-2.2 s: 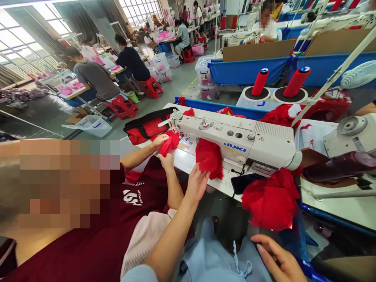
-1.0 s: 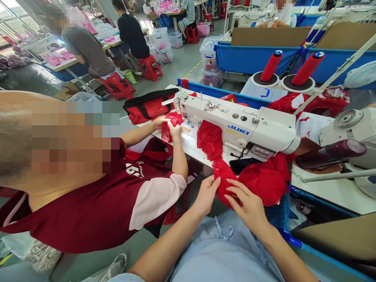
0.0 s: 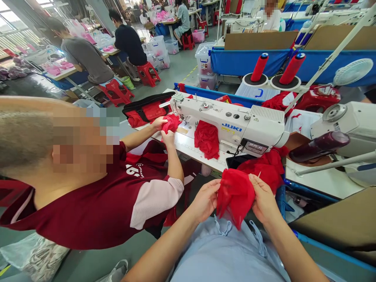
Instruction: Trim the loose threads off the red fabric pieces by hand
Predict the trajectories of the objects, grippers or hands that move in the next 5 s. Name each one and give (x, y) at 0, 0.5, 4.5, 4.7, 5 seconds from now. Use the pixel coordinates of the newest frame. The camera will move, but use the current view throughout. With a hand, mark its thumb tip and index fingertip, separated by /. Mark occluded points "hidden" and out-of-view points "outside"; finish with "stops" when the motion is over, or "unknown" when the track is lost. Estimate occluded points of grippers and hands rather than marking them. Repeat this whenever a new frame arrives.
red fabric piece: (235, 196) (228, 191) hidden (219, 209) (234, 199)
left hand: (226, 184)/(229, 184) (223, 174)/(224, 179) unknown
right hand: (249, 174)/(244, 180) (242, 180)/(242, 181) unknown

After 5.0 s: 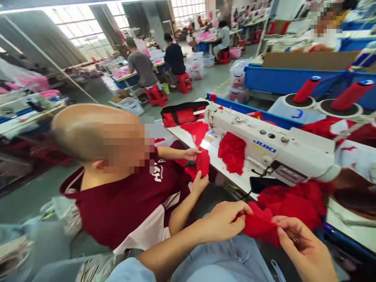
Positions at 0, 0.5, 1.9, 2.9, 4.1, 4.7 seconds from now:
red fabric piece: (260, 224) (247, 243) (261, 211) (264, 215) (269, 231) (263, 230)
small metal thread snips: hidden hidden (284, 209) (297, 219) hidden hidden
left hand: (243, 219)/(254, 218) (250, 225)/(246, 230) (248, 203)/(253, 207) (259, 212)/(260, 215) (254, 208)/(261, 207) (270, 215)/(259, 212)
right hand: (275, 228)/(276, 228) (252, 232)/(250, 229) (277, 212)/(269, 212) (276, 211)/(276, 209) (272, 219)/(267, 223) (281, 223)/(278, 227)

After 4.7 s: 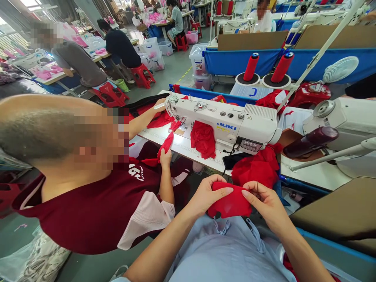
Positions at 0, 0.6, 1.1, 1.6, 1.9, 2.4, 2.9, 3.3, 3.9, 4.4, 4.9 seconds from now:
red fabric piece: (230, 201) (238, 198) (235, 202) (238, 201) (232, 201) (228, 203) stops
left hand: (233, 187)/(226, 187) (237, 189)/(232, 193) (235, 189)/(230, 195) (243, 190)/(232, 190) (241, 184)/(234, 184) (239, 185)/(235, 186) (240, 186)/(234, 188) (241, 187)/(234, 189) (238, 187)/(234, 186) stops
right hand: (242, 190)/(243, 194) (254, 190)/(250, 188) (253, 187)/(247, 189) (267, 180)/(256, 182) (263, 190)/(253, 182) (253, 198)/(234, 183) (246, 197)/(233, 184) (248, 199)/(232, 187) (251, 198)/(239, 183) stops

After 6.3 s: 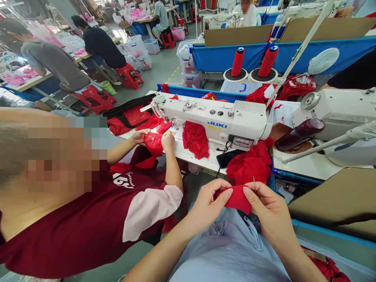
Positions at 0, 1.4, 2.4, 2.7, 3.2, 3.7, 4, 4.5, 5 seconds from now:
red fabric piece: (237, 199) (232, 209) (232, 207) (231, 211) (230, 209) stops
right hand: (244, 189)/(241, 193) (253, 201)/(236, 186) (252, 203)/(236, 186) (248, 201)/(234, 187) (251, 203)/(234, 188) (243, 198)/(234, 189) (252, 202)/(234, 186) (252, 203)/(232, 186) (247, 200)/(232, 185)

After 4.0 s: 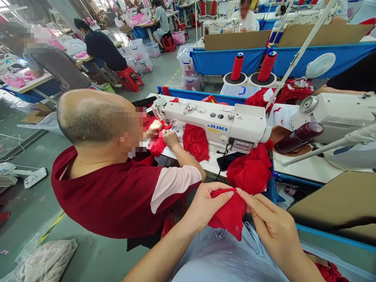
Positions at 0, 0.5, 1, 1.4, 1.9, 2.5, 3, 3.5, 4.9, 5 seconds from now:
red fabric piece: (230, 213) (230, 211) (230, 213) (230, 209) (228, 214) (229, 212) (229, 215) (228, 209) (236, 213) (237, 216)
small metal thread snips: hidden hidden hidden hidden hidden hidden hidden hidden (241, 186) (249, 177)
left hand: (236, 192)/(236, 192) (236, 193)/(237, 193) (236, 191)/(237, 193) (234, 192)/(238, 195) (236, 193)/(237, 195) (237, 193)/(235, 193) (237, 194)/(236, 194) (236, 193)/(233, 196) (237, 203)/(234, 210) (239, 203)/(235, 211)
right hand: (253, 205)/(235, 189) (253, 206)/(233, 189) (248, 203)/(234, 189) (249, 205)/(233, 190) (242, 201)/(233, 192) (254, 206)/(235, 191) (242, 205)/(234, 195) (258, 193)/(252, 187) (248, 184)/(245, 188) (249, 182)/(247, 188)

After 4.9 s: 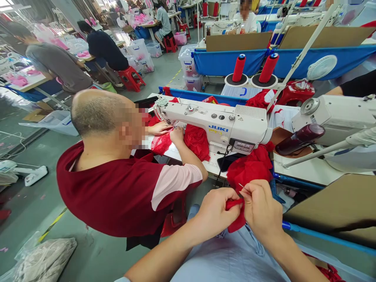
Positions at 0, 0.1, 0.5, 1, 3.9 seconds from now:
red fabric piece: (236, 214) (238, 217) (232, 225) (232, 208) (263, 189)
small metal thread snips: (242, 187) (250, 178) hidden hidden hidden
left hand: (237, 204)/(235, 211) (239, 204)/(235, 212) (231, 210)/(231, 215) (224, 208)/(221, 207) (221, 129)/(220, 135)
right hand: (249, 185)/(246, 190) (250, 183)/(248, 189) (260, 210)/(257, 220) (262, 191)/(276, 209) (283, 182)/(272, 198)

